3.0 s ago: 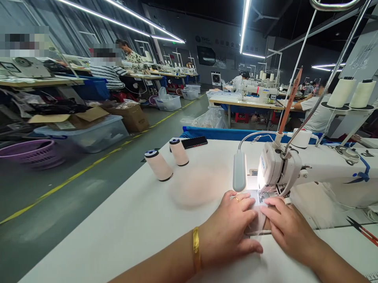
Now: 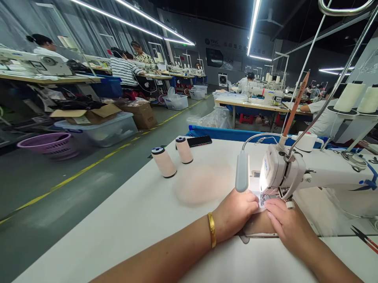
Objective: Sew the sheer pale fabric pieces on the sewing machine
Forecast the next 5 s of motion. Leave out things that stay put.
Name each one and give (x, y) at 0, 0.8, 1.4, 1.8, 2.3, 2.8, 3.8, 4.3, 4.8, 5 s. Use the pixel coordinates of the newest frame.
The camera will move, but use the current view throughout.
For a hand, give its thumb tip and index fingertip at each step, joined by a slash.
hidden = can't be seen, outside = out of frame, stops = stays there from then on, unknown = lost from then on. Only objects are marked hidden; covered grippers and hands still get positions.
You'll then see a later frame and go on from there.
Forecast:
sheer pale fabric piece: (261, 204) (271, 211) (266, 207) (263, 208) (262, 210) (263, 210) (263, 211) (262, 205) (263, 200) (260, 195)
left hand: (257, 206)/(257, 214) (255, 220)/(249, 225) (256, 229)/(265, 224) (256, 228)/(263, 228) (256, 221)/(261, 220) (263, 214)/(262, 209) (259, 219)/(260, 228) (256, 212)/(260, 219) (258, 205)/(260, 212) (255, 196)/(256, 200)
right hand: (273, 211)/(262, 210) (290, 209)/(279, 212) (279, 224)/(263, 221) (278, 223)/(262, 220) (267, 226)/(265, 224) (272, 210)/(268, 216) (273, 220)/(266, 225) (276, 216)/(264, 216) (275, 210)/(264, 204) (274, 211)/(264, 200)

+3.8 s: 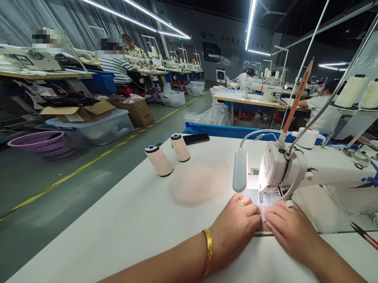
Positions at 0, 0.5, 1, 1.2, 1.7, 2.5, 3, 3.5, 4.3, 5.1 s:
sheer pale fabric piece: (263, 214) (262, 205) (261, 199) (258, 194) (252, 187) (195, 271) (161, 243) (194, 182) (198, 184) (198, 184)
sheer pale fabric piece: hidden hidden hidden hidden hidden hidden hidden hidden (257, 228) (260, 257)
left hand: (258, 218)/(260, 226) (256, 210)/(259, 217) (257, 203)/(260, 210) (254, 194)/(255, 198) (260, 174)/(257, 174) (209, 265)/(220, 244) (177, 198)/(173, 205) (182, 162)/(186, 162) (210, 181)/(214, 161) (265, 243)/(258, 250)
right hand: (272, 218)/(265, 223) (276, 214)/(263, 214) (275, 208)/(264, 202) (273, 209)/(263, 198) (275, 211)/(262, 201) (214, 238)/(207, 219) (190, 225)/(208, 221) (207, 157)/(213, 156) (256, 239)/(251, 232) (258, 261)/(264, 246)

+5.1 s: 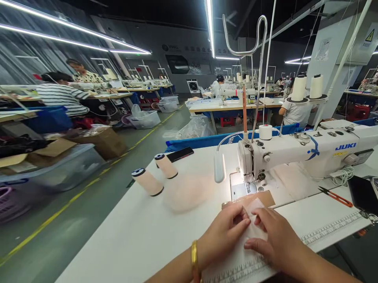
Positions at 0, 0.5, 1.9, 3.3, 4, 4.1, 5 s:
sheer pale fabric piece: (248, 232) (241, 230) (247, 245) (249, 224) (249, 226) stops
left hand: (250, 220)/(245, 227) (237, 223)/(247, 206) (262, 236)/(251, 249) (250, 205)/(244, 208) (251, 207)/(246, 209) (250, 207)/(245, 211) (252, 205)/(247, 206)
right hand: (248, 236)/(251, 224) (245, 241)/(248, 248) (259, 244)/(257, 217) (251, 204)/(254, 210) stops

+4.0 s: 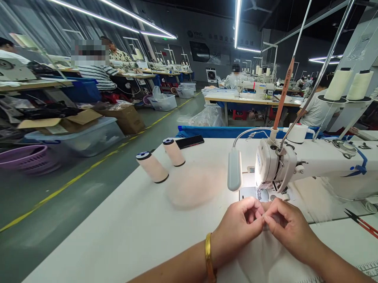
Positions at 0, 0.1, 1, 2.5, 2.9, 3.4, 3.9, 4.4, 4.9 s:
sheer pale fabric piece: (262, 245) (262, 246) (263, 247) (265, 241) (266, 244) (264, 246) (265, 238) (263, 230) (265, 227)
left hand: (267, 220)/(260, 221) (266, 221)/(259, 224) (270, 219)/(262, 218) (269, 217)/(259, 220) (270, 219)/(262, 223) (254, 214)/(253, 218) (259, 213)/(258, 225) (256, 215)/(259, 217) (256, 218)/(261, 215)
right hand: (266, 217)/(270, 226) (266, 218)/(269, 225) (267, 217)/(269, 223) (266, 211)/(263, 211) (265, 214)/(270, 220) (264, 209)/(266, 218) (269, 208)/(261, 206) (272, 206)/(262, 205) (272, 206)/(261, 201)

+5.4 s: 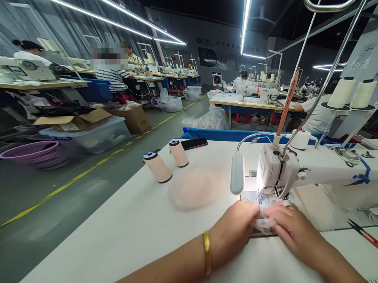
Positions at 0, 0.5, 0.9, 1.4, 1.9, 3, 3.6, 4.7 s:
sheer pale fabric piece: (263, 222) (265, 208) (265, 217) (265, 229) (263, 219) (263, 221) (262, 214) (261, 205)
left hand: (248, 218)/(253, 227) (256, 214)/(257, 220) (267, 221)/(258, 232) (261, 231)/(263, 243) (258, 215)/(262, 222) (255, 224)/(260, 233) (253, 221)/(259, 228) (253, 205)/(254, 216)
right hand: (275, 222)/(269, 230) (275, 204)/(272, 217) (273, 214)/(280, 232) (269, 233)/(278, 244) (268, 224)/(268, 226) (269, 229)/(271, 234) (270, 222)/(263, 221) (269, 213)/(261, 208)

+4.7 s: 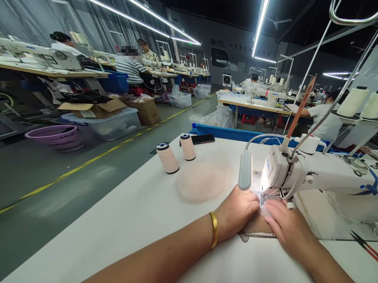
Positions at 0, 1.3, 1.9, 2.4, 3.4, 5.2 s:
sheer pale fabric piece: (263, 206) (264, 218) (264, 222) (264, 218) (262, 201) (264, 251)
left hand: (255, 205)/(255, 216) (257, 224)/(254, 228) (258, 232)/(257, 240) (256, 227)/(261, 236) (258, 206)/(258, 213) (249, 222)/(247, 227)
right hand: (270, 215)/(262, 209) (278, 223)/(266, 224) (276, 232)/(264, 234) (278, 229)/(265, 231) (278, 215)/(264, 203) outside

